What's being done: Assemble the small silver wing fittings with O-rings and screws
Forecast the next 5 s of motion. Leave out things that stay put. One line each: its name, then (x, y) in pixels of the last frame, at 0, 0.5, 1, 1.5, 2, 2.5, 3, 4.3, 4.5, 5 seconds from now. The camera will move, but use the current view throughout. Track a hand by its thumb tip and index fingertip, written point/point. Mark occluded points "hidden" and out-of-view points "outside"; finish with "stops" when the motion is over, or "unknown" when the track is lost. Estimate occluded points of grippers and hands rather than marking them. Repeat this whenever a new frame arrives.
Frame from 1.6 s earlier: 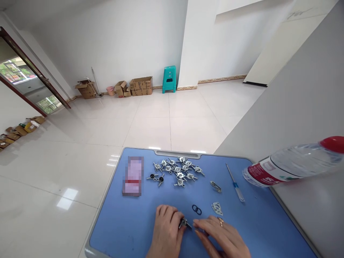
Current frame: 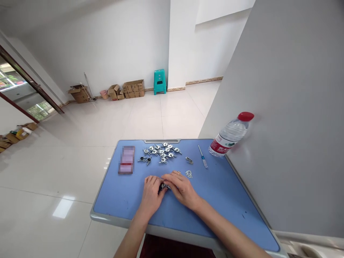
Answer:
silver wing fitting: (164, 186) (164, 187) (165, 187) (165, 187) (165, 187) (160, 183) (154, 163) hidden hidden hidden
small thin screwdriver: (168, 181) (168, 184) (165, 182) (165, 183) (166, 181) (192, 164) (202, 160) (201, 163) (202, 163) (202, 157)
left hand: (165, 186)/(165, 185) (164, 187)/(165, 187) (165, 187)/(165, 186) (166, 188)/(166, 187) (166, 187)/(166, 185) (159, 183)/(160, 184) (155, 163)/(155, 164) (173, 168)/(178, 169) (188, 173)/(187, 171) (193, 180)/(194, 181)
right hand: (168, 180)/(161, 179) (169, 180)/(166, 181) (170, 179)/(163, 177) (170, 180)/(164, 177) (171, 181)/(164, 178) (200, 158)/(198, 153) (206, 157)/(204, 152) (208, 155)/(205, 151) (209, 155)/(205, 151) (205, 155)/(202, 150)

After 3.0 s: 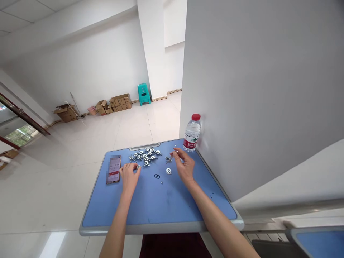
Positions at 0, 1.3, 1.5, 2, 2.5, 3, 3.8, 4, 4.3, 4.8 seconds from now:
silver wing fitting with black center: (128, 166) (128, 166) (128, 166) (128, 166) (128, 166) (128, 166) (128, 171) (125, 177) (147, 187) (151, 187)
left hand: (138, 167)/(139, 168) (153, 169)/(158, 169) (167, 171)/(166, 170) (172, 176)/(173, 177) (159, 177)/(162, 178) (164, 176)/(167, 174) (127, 173)/(130, 169) (126, 178)/(128, 174) (146, 191)/(151, 185) (145, 191)/(152, 181)

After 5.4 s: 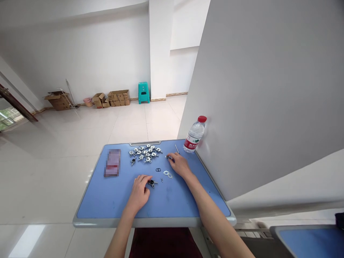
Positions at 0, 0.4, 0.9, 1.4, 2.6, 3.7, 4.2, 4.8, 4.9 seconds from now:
small silver lever pin: (169, 158) (169, 162) (169, 162) (169, 162) (156, 183) hidden hidden hidden hidden
left hand: (143, 189)/(153, 178) (146, 189)/(154, 179) (146, 189)/(155, 180) (149, 189)/(155, 180) (150, 188)/(154, 174) (147, 187)/(153, 174) stops
right hand: (170, 159)/(166, 157) (172, 161)/(167, 161) (170, 163)/(169, 160) (177, 161)/(172, 160) (160, 179)/(154, 183) (170, 169)/(168, 171) (160, 172)/(158, 170) stops

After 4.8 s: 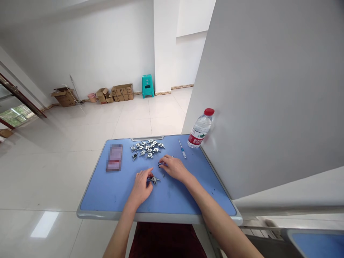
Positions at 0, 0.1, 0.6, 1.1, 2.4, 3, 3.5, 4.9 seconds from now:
small thin screwdriver: hidden hidden hidden hidden (158, 171) (161, 172) (169, 167) hidden
black O-ring: (160, 166) (159, 166) (161, 167) (155, 167) (152, 170) (150, 177) hidden hidden
left hand: (147, 183)/(154, 170) (147, 183)/(154, 169) (147, 184)/(154, 169) (152, 167)/(154, 164) (154, 177)/(153, 167) (154, 180)/(154, 175) stops
right hand: (162, 165)/(160, 163) (161, 167)/(160, 165) (165, 166)/(162, 168) (161, 166)/(158, 166) (160, 170)/(157, 171) (161, 173)/(156, 175) (168, 167)/(162, 168) (169, 168)/(168, 167)

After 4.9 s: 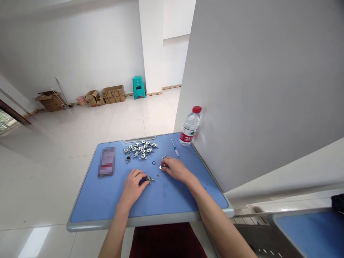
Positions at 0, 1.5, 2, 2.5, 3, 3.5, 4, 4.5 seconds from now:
silver oval cover plate: (161, 168) (148, 175) (150, 175) (151, 176) (150, 175) stops
right hand: (163, 168)/(162, 167) (155, 172)/(150, 175) (157, 169)/(154, 170) (156, 175)/(151, 177) (153, 176)/(150, 175) (153, 178)/(151, 180) (156, 175)/(149, 175) (153, 180)/(151, 176)

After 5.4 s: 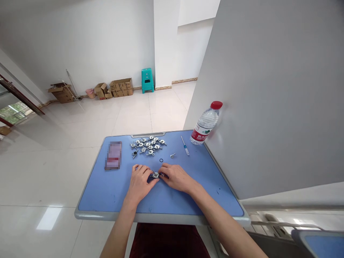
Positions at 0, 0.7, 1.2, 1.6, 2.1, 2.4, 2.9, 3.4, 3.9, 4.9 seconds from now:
small thin screwdriver: hidden hidden hidden hidden (166, 180) (166, 181) (175, 169) (171, 172) (168, 173) (166, 175)
right hand: (162, 174)/(160, 176) (162, 176)/(159, 176) (163, 176)/(161, 177) (164, 176)/(164, 180) (165, 180)/(165, 182) (166, 180)/(166, 183) (174, 168)/(170, 170) (169, 172)/(168, 174) (170, 171)/(169, 175) (170, 173)/(164, 176)

